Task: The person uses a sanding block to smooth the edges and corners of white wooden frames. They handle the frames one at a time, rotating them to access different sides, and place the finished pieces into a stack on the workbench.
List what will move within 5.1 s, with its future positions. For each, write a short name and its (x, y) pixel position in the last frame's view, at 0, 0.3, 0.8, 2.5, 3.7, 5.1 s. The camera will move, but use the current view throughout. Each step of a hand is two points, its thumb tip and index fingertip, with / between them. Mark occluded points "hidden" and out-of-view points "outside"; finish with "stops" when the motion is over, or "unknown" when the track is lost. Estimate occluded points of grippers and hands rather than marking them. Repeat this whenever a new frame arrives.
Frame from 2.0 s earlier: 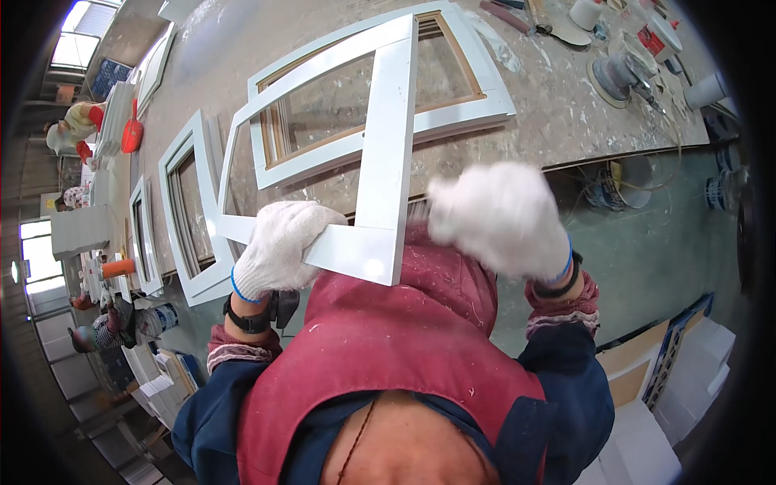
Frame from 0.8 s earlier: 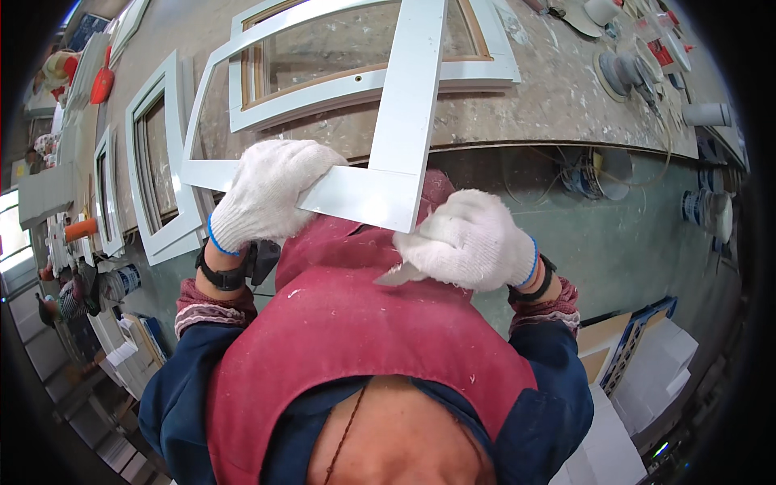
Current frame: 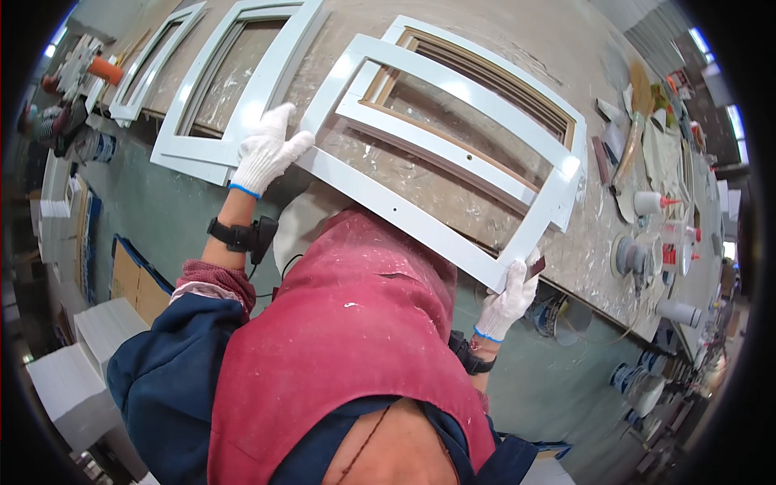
white wooden frame: (436, 152) (423, 150) (431, 119) (237, 71) stops
white wooden frame: (470, 115) (470, 115) (470, 115) (470, 115) (445, 118) (431, 111)
small brown sanding block: (535, 268) (542, 264) (580, 261) (562, 220) (476, 277) (440, 286)
left hand: (313, 135)/(294, 108) (306, 132)/(303, 124) (315, 136)/(387, 125) (328, 108)/(311, 78) (423, 215)/(448, 202) (402, 220)/(428, 204)
right hand: (519, 263)/(528, 245) (529, 262)/(533, 248) (572, 258)/(574, 247) (551, 222)/(566, 218) (475, 293)/(490, 279) (454, 306)/(459, 282)

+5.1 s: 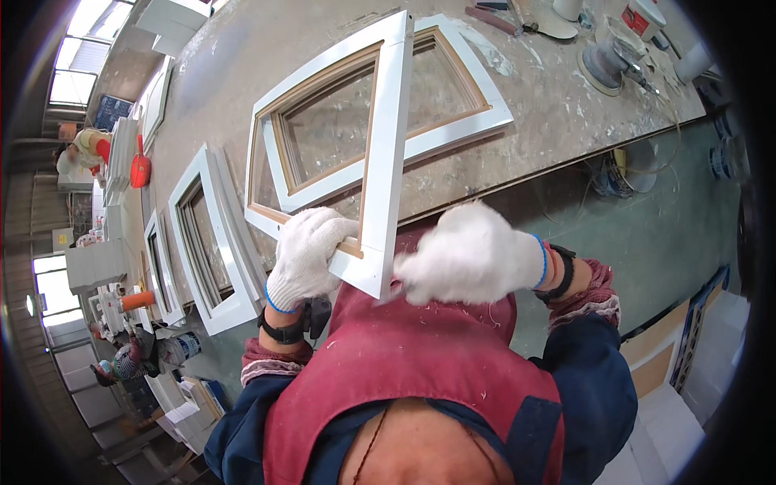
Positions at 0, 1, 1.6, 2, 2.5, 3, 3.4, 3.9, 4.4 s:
white wooden frame: (325, 152) (307, 152) (298, 153) (306, 129) (381, 119) (373, 133) (346, 146) (423, 91) (478, 64)
small brown sanding block: (390, 293) outside (409, 34) (400, 74) (540, 59) (543, 133) (538, 195) outside outside
left hand: (353, 257)/(355, 232) (323, 264)/(321, 231) (318, 242)/(314, 207) (276, 165)/(238, 121) (351, 172)/(374, 168) (352, 166)/(371, 152) (411, 199)/(416, 174) (462, 223)/(466, 214) (477, 230)/(483, 215)
right hand: (425, 296)/(401, 279) (420, 20)/(416, 4) (394, 212)/(371, 187) (365, 88)/(347, 45) (516, 69)/(512, 70) (516, 156)/(517, 134) (544, 208)/(541, 192) outside unknown

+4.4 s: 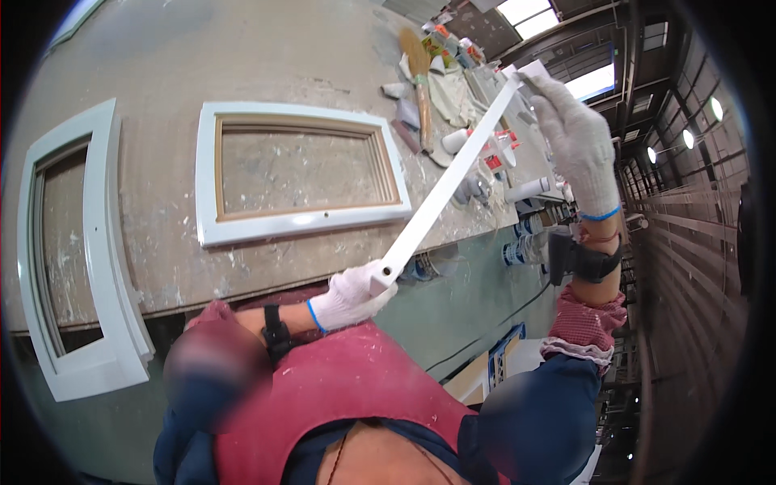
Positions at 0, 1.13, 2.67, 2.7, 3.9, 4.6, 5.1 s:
white wooden frame: (446, 182) (460, 184) (56, 248) (62, 249) stops
white wooden frame: (303, 170) (303, 170) (303, 170) (303, 170) (289, 194) (336, 172) (312, 184)
small brown sanding block: (530, 80) (384, 283) (439, 212) (438, 212) (376, 277) (441, 199) (420, 209)
left hand: (388, 288)/(391, 278) (394, 287)/(401, 266) (67, 171)/(86, 161) (73, 162)/(92, 154) (249, 259)/(272, 228) (304, 130)/(355, 85) (312, 240)/(333, 220)
right hand: (537, 100)/(536, 80) (436, 293)/(411, 265) (447, 222)/(436, 223) (444, 221)/(434, 221) (384, 286)/(376, 273) (431, 203)/(425, 186) (411, 210)/(396, 219)

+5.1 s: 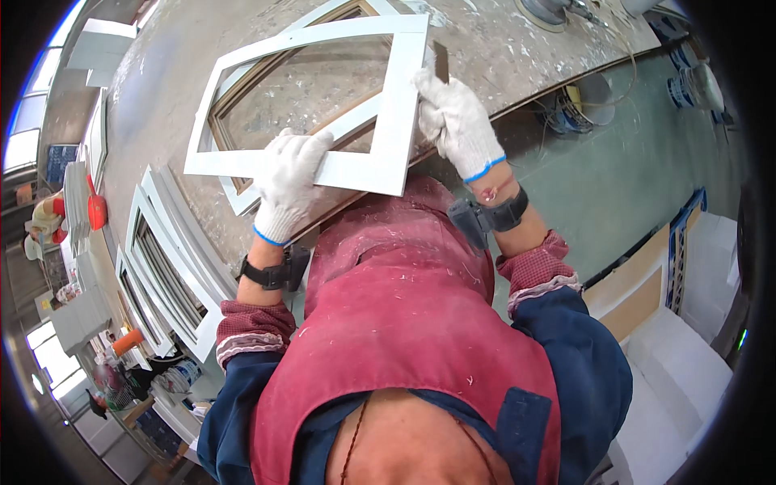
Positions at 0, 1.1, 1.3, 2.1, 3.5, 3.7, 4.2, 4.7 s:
white wooden frame: (309, 103) (305, 100) (304, 92) (327, 114) (379, 32) (370, 36) (281, 128) (287, 129)
small brown sanding block: (439, 61) (445, 45) (397, 103) (490, 121) hidden hidden (379, 41) (230, 208)
left hand: (321, 165)/(327, 136) (294, 163)/(297, 133) (300, 162)/(304, 132) (242, 176)/(222, 178) (286, 261)/(263, 171) (267, 254)/(262, 176) (287, 223)/(283, 169) (296, 221)/(293, 170)
right hand: (419, 70)/(413, 89) (427, 51)/(420, 52) (390, 119)/(383, 107) (479, 134)/(475, 124) (525, 104)/(526, 112) (527, 109)/(529, 117) (393, 55)/(385, 31) (227, 199)/(219, 194)

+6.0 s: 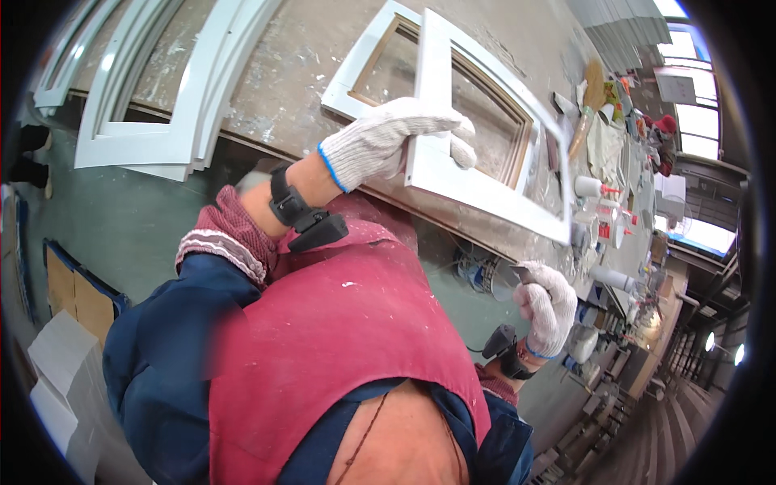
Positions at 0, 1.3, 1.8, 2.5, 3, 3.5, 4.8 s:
white wooden frame: (491, 133) (154, 42) stops
white wooden frame: (436, 107) (428, 107) (394, 80) (414, 51) (405, 73) (430, 40) (426, 30)
small brown sanding block: (521, 273) (508, 212) (434, 241) (477, 242) (498, 240) (553, 141) (602, 68)
left hand: (450, 118)/(468, 130) (361, 123)/(360, 87) (406, 166)/(439, 151) (452, 136)/(465, 114) (429, 148)/(462, 138) (475, 121)/(475, 89) (459, 99)/(442, 70)
right hand: (533, 287)/(524, 268) (504, 217)/(511, 211) (437, 255)/(440, 238) (475, 249)/(470, 231) (492, 247)/(486, 229) (547, 151)/(542, 138) (596, 81)/(594, 67)

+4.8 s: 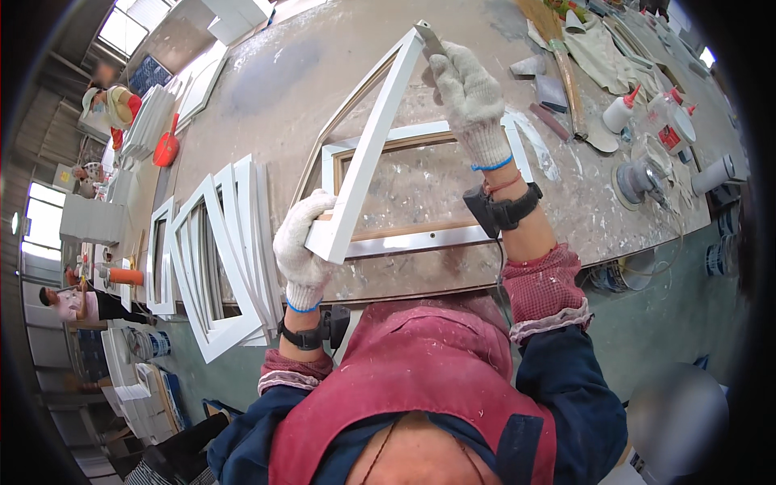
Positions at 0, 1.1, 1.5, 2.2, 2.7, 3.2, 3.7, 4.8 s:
white wooden frame: (354, 145) (356, 156) (357, 173) (382, 196) (380, 204) (337, 190) (424, 129) (455, 155)
small brown sanding block: (429, 40) (369, 257) (418, 196) (476, 122) hidden hidden hidden (568, 240)
left hand: (338, 228)/(329, 208) (353, 232)/(335, 199) (362, 239)/(345, 203) (387, 251)/(386, 223) (395, 254)/(396, 231) (360, 223)/(334, 191) (440, 217)/(447, 184) (481, 237)/(484, 227)
right hand: (434, 60)/(431, 46) (391, 268)/(358, 243) (399, 273)/(366, 243) (489, 146)/(481, 124) (479, 294)/(452, 270) (488, 194)/(488, 163) (534, 162)/(527, 155) (551, 249)/(559, 225)

